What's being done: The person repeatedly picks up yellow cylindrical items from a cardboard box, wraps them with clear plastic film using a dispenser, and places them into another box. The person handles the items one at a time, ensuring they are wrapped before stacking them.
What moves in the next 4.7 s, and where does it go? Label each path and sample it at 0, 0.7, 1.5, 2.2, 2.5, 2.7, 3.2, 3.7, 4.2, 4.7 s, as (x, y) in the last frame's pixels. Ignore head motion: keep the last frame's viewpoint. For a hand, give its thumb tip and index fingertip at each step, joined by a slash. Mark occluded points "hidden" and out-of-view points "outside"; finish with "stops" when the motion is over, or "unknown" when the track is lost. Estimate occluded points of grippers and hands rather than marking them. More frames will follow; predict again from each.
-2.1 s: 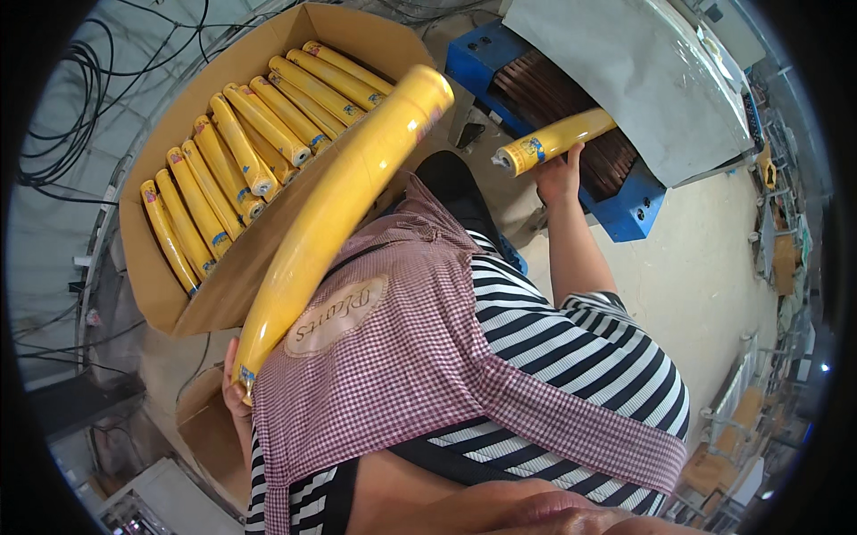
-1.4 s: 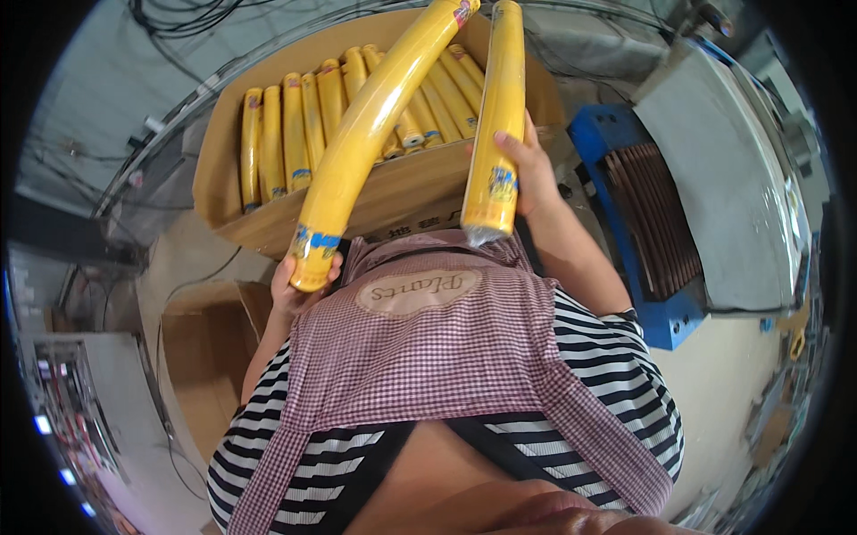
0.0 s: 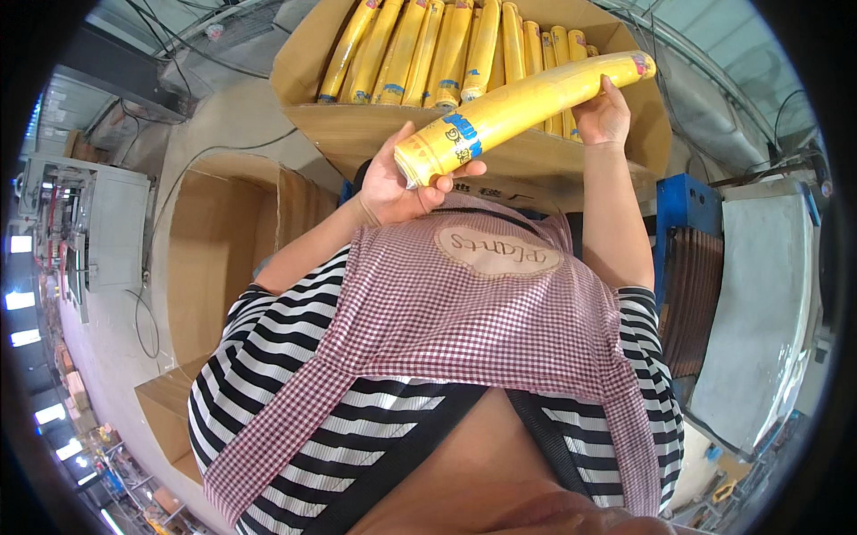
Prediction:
yellow wrapped roll: (522, 110) (556, 118) (571, 106) outside (452, 38) (444, 39) stops
left hand: (407, 118)/(470, 132) (418, 113)/(491, 139) (447, 212)/(474, 162) (463, 74)/(426, 41) (467, 127)/(456, 98) (451, 150)/(450, 123) (453, 153)/(450, 129) (455, 150)/(454, 123) (455, 150)/(455, 123) (446, 147)/(451, 118)
right hand: (605, 79)/(598, 65) (649, 101)/(641, 81) (631, 99)/(639, 65) (615, 174)/(606, 161) (594, 215)/(586, 206) (588, 225)/(580, 217) (573, 220)/(566, 214) (580, 240)/(582, 233) (578, 235)/(580, 230) (600, 271)/(601, 262)

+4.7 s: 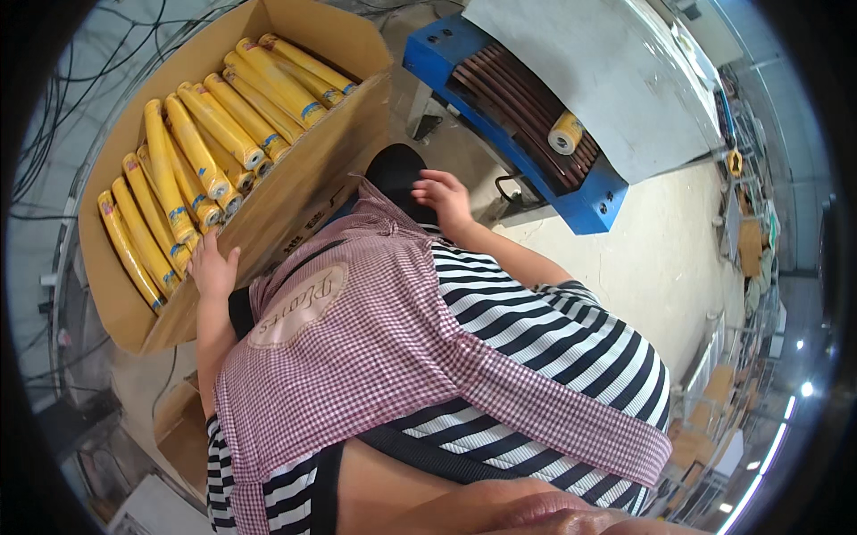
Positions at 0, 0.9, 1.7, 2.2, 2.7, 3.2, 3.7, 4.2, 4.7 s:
yellow wrapped roll: (568, 131) (468, 147) (299, 170) (252, 149) (250, 98) stops
left hand: (235, 250)/(216, 229) (268, 218)/(249, 183) (237, 339)/(254, 281) (229, 315)/(238, 253) (249, 198)/(222, 174) (245, 311)/(208, 294) (264, 355)/(237, 363) (267, 344)/(237, 342) (238, 293)/(221, 295)
right hand: (430, 181)/(424, 172) (426, 172)/(419, 156) (389, 20)/(373, 16) (297, 71)/(309, 62) (345, 184)/(341, 175) (278, 130)/(270, 117) (234, 170)/(227, 158) (357, 149)/(357, 144) (469, 182)/(466, 178)

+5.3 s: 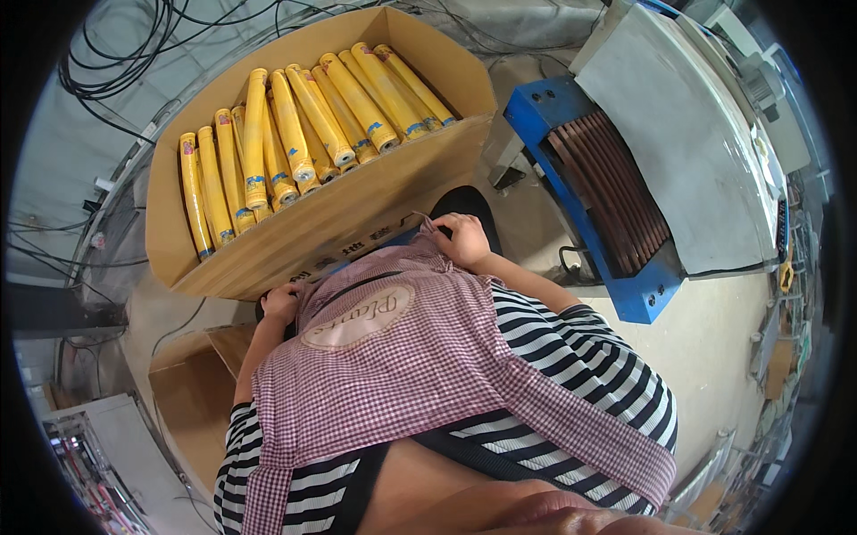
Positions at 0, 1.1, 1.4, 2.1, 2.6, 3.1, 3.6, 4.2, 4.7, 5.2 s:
yellow wrapped roll: hidden (643, 223) (637, 228) (508, 166) (402, 208) (369, 203) (342, 91) (323, 110) stops
left hand: (295, 299)/(300, 290) (306, 294)/(307, 287) (307, 285)/(305, 277) (384, 226)/(392, 201) (289, 321)/(303, 292) (308, 326)/(303, 301) (310, 263)/(323, 239) (294, 212)/(281, 189) (294, 245)/(275, 219) (294, 245)/(274, 217)
right hand: (439, 233)/(438, 221) (513, 213)/(510, 205) (634, 211)/(658, 225) (413, 233)/(415, 199) (581, 103)/(512, 47) (481, 69)/(414, 27) (318, 62)/(359, 5) (461, 201)/(460, 198) (452, 217)/(450, 210) (453, 218)/(452, 210)

